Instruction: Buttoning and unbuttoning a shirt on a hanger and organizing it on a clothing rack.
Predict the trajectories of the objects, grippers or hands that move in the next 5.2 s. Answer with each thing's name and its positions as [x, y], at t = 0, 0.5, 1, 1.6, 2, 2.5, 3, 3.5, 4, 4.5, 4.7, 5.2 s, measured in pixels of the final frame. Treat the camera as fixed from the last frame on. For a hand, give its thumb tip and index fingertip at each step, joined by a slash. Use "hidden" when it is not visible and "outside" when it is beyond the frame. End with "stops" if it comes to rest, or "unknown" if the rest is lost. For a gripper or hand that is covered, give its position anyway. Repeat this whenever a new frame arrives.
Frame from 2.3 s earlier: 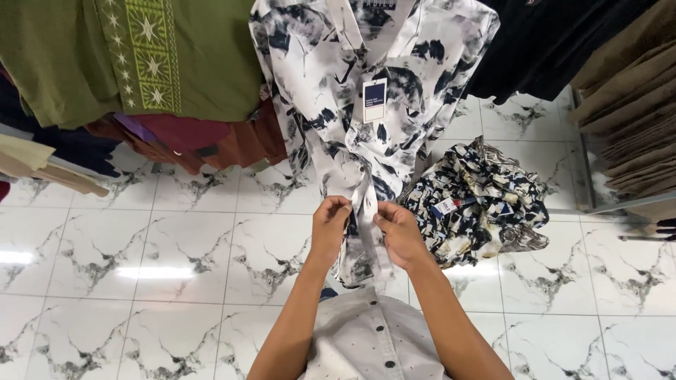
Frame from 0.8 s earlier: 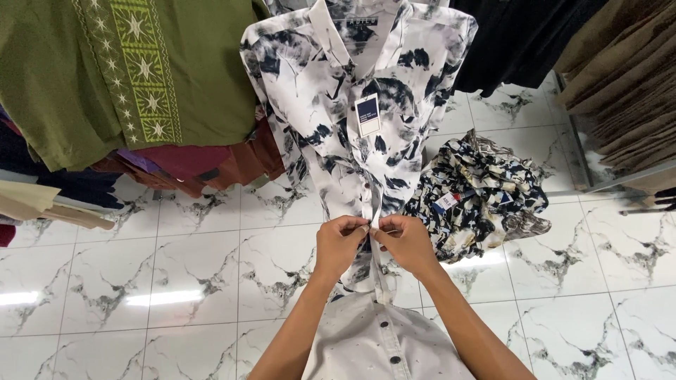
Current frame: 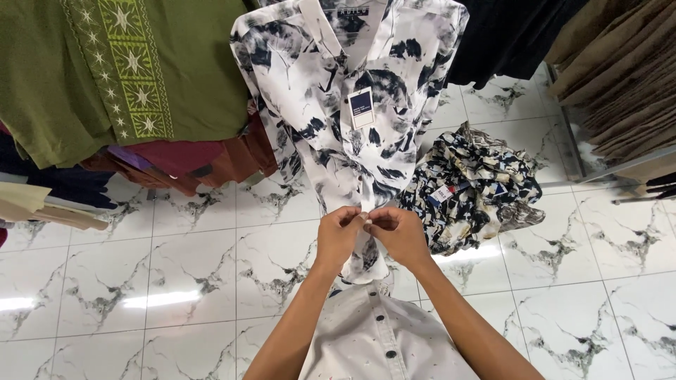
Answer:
left hand: [364, 215]/[365, 213] [356, 218]/[362, 215] [357, 211]/[358, 204] [357, 208]/[359, 201] [366, 227]/[374, 223] [361, 208]/[365, 198] [359, 211]/[363, 208] [359, 210]/[362, 205] [359, 204]/[361, 201] [357, 203]/[362, 202] [355, 204]/[359, 202] [359, 204]/[355, 193]
right hand: [364, 227]/[368, 217] [363, 224]/[364, 214] [371, 210]/[364, 209] [374, 204]/[366, 207] [373, 207]/[379, 194] [370, 215]/[373, 212] [369, 216]/[368, 214] [372, 213]/[368, 211] [365, 211]/[365, 203] [364, 208]/[365, 199] [365, 206]/[364, 200] [369, 201]/[364, 200]

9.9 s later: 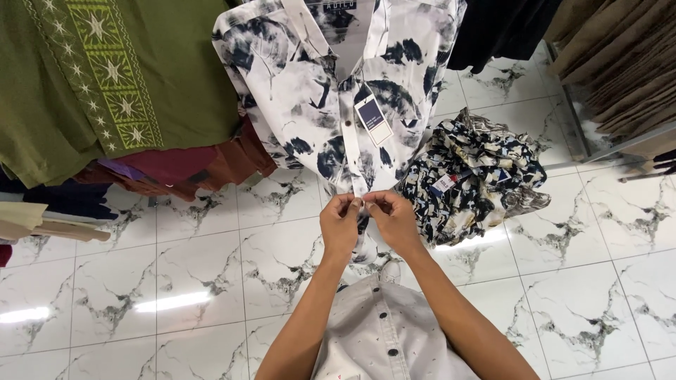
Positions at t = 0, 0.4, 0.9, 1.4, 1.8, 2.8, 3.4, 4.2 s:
left hand: [355, 201]/[359, 198] [357, 202]/[356, 195] [364, 202]/[363, 188] [370, 208]/[359, 196] [358, 192]/[358, 182] [356, 193]/[360, 191] [364, 191]/[367, 186] [359, 187]/[365, 186]
right hand: [369, 203]/[362, 197] [366, 201]/[361, 195] [374, 201]/[366, 189] [372, 195]/[367, 196] [373, 208]/[368, 196] [367, 195]/[369, 192] [370, 195]/[371, 191] [371, 191]/[370, 182]

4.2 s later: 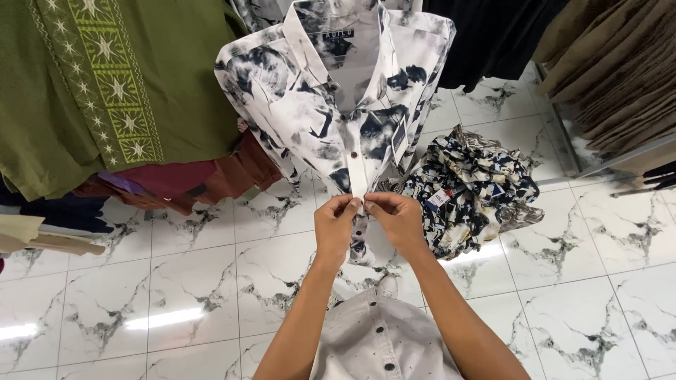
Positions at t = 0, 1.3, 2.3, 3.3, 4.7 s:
white and black patterned shirt on a clear hanger: [340, 127] [340, 128] [336, 129] [332, 126] [327, 118]
left hand: [355, 201]/[360, 200] [356, 202]/[359, 199] [350, 204]/[349, 193] [347, 195]/[345, 192] [329, 181]/[331, 169]
right hand: [366, 205]/[365, 196] [364, 200]/[360, 202] [361, 200]/[355, 203] [359, 192]/[350, 197] [355, 181]/[353, 176]

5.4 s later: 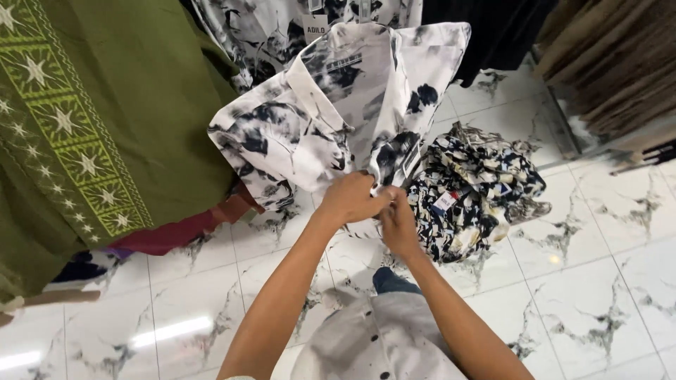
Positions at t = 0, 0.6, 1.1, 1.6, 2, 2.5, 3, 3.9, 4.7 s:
white and black patterned shirt on a clear hanger: [340, 142] [344, 117] [340, 133] [333, 133] [339, 133] [341, 133] [336, 130] [341, 129] [342, 131]
left hand: [395, 195]/[373, 196] [354, 89]/[349, 113] [380, 171]/[376, 168] [345, 147]/[338, 139] [340, 147]/[340, 142] [355, 163]/[361, 154] [349, 158]/[355, 150] [355, 152]/[356, 149] [349, 150]/[356, 149]
right hand: [379, 206]/[379, 193] [420, 209]/[416, 204] [387, 172]/[401, 157] [388, 152]/[387, 174] [386, 165]/[383, 171] [377, 164]/[380, 176] [364, 163]/[363, 168] [367, 159]/[359, 150] [364, 151]/[363, 147]

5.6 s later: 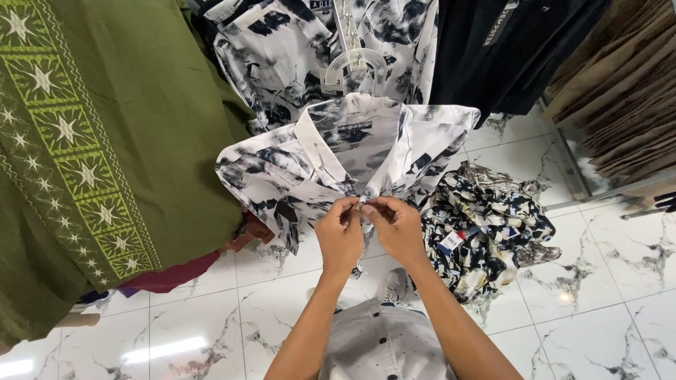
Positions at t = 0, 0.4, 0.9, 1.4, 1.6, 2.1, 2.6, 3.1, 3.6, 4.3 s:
left hand: [356, 205]/[359, 202] [358, 206]/[362, 203] [358, 208]/[363, 204] [359, 207]/[362, 203] [358, 208]/[359, 201] [359, 216]/[365, 204] [345, 175]/[349, 173] [356, 161]/[365, 161] [360, 160]/[370, 156] [363, 164]/[368, 160]
right hand: [364, 205]/[365, 204] [381, 197]/[371, 209] [369, 207]/[368, 210] [374, 198]/[369, 212] [376, 198]/[369, 210] [385, 184]/[386, 195] [392, 193]/[390, 192] [369, 175]/[371, 190] [369, 172]/[368, 182] [372, 178]/[373, 176]

